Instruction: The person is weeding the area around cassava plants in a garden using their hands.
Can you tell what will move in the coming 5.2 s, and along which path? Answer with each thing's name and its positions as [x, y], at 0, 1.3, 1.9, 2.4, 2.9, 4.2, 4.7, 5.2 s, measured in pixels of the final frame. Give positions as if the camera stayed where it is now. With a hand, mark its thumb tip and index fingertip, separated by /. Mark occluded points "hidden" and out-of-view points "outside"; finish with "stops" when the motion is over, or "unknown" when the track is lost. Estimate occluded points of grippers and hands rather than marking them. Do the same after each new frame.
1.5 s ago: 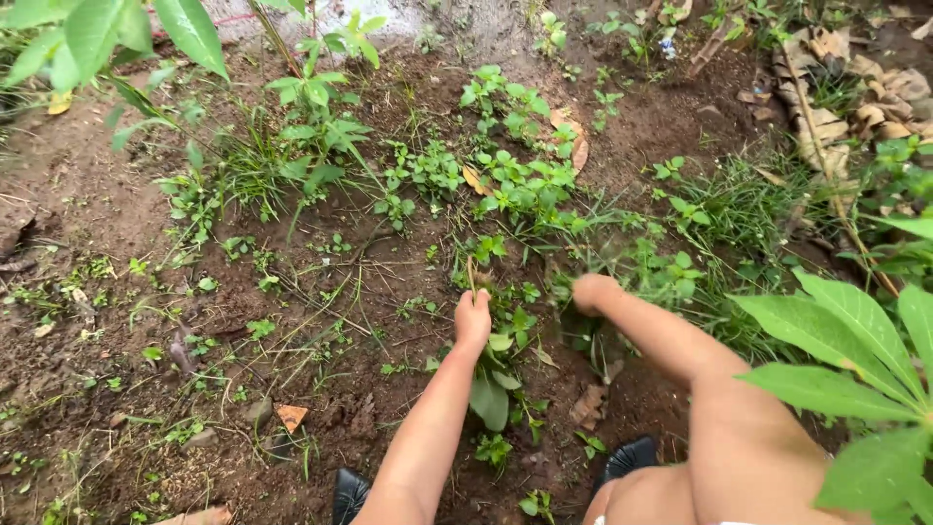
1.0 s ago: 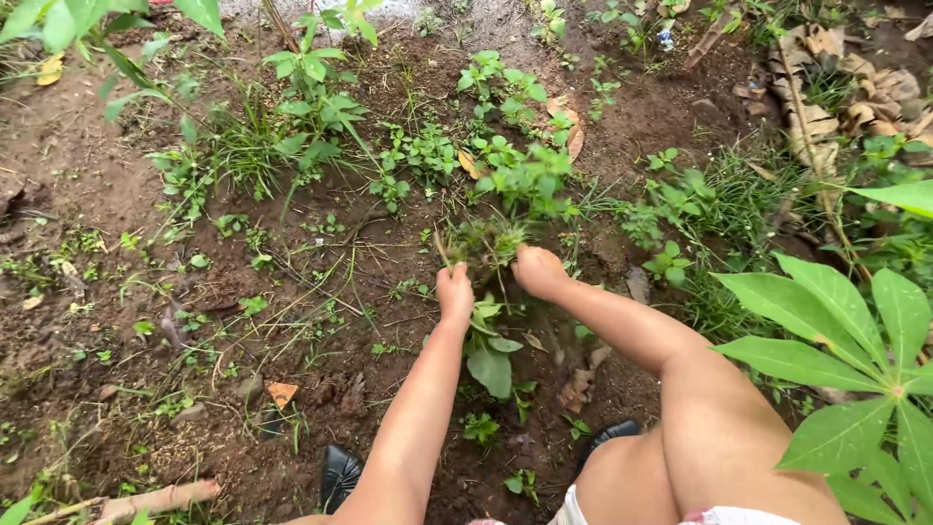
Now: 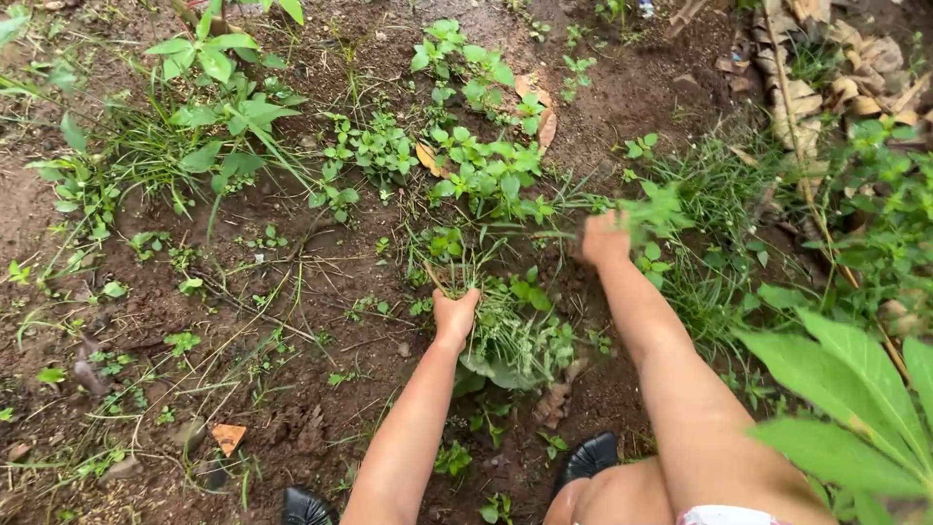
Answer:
bundle of weeds with broad leaves: [499, 330] [506, 327] [511, 319] [474, 344] [458, 364] [454, 369] [458, 362] [441, 366]
handful of leafy weeds: [649, 213] [637, 234] [627, 277] [561, 262] [601, 345] [547, 291] [507, 263] [509, 276]
left hand: [474, 287]/[454, 284] [484, 278]/[466, 269] [482, 271]/[461, 264] [432, 277]/[419, 272] [441, 299]/[418, 291] [440, 300]/[402, 289] [437, 288]/[418, 284] [420, 299]/[397, 288]
right hand: [592, 229]/[595, 218] [643, 211]/[644, 211] [640, 269]/[639, 269] [556, 271]/[562, 267] [603, 337]/[600, 337] [555, 281]/[561, 279] [526, 275]/[532, 272] [513, 246]/[509, 249]

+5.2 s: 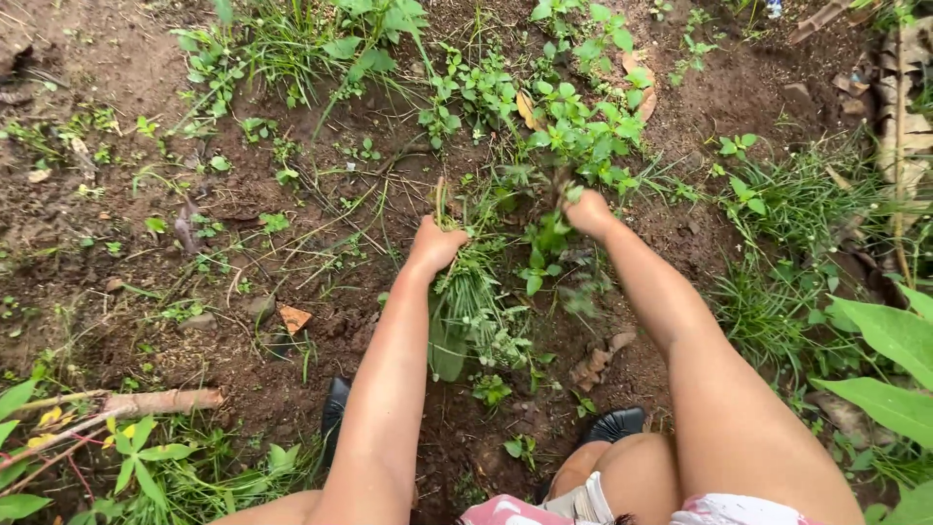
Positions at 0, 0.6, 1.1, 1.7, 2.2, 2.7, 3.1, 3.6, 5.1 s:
bundle of weeds with broad leaves: [469, 303] [459, 302] [435, 309] [446, 308] [454, 333] [459, 329] [451, 334] [486, 281] [287, 281]
handful of leafy weeds: [557, 226] [545, 306] [553, 258] [500, 232] [502, 228] [502, 245] [508, 252] [496, 265] hidden
left hand: [464, 235]/[444, 222] [451, 235]/[429, 224] [425, 244]/[395, 233] [435, 251]/[410, 240] [468, 287]/[461, 279] [471, 282]/[456, 264] [453, 284]/[433, 272] [471, 221]/[469, 223] [353, 243]/[343, 229]
right hand: [562, 210]/[557, 213] [531, 280]/[536, 276] [537, 218]/[540, 228] [494, 229]/[495, 223] [511, 166]/[512, 189] [510, 190]/[514, 203] [507, 209]/[512, 220] [486, 239]/[488, 237] [419, 201]/[416, 188]

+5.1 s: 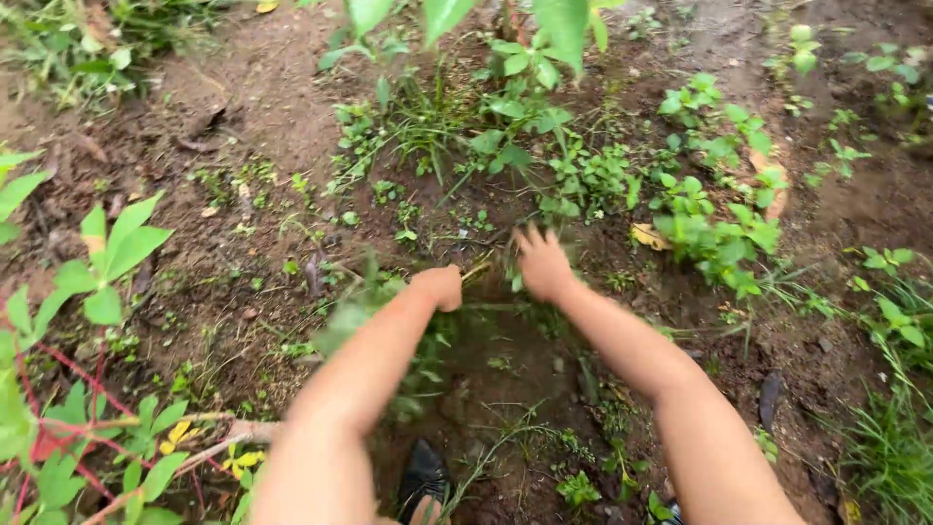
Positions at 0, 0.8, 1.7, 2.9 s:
bundle of weeds with broad leaves: [391, 324] [390, 372] [331, 378] [313, 356]
left hand: [458, 300]/[452, 283] [414, 319]/[415, 302] [347, 327]/[348, 320] [305, 306]/[299, 307]
right hand: [532, 272]/[531, 258] [491, 310]/[482, 298] [466, 255]/[474, 251] [357, 324]/[344, 317]

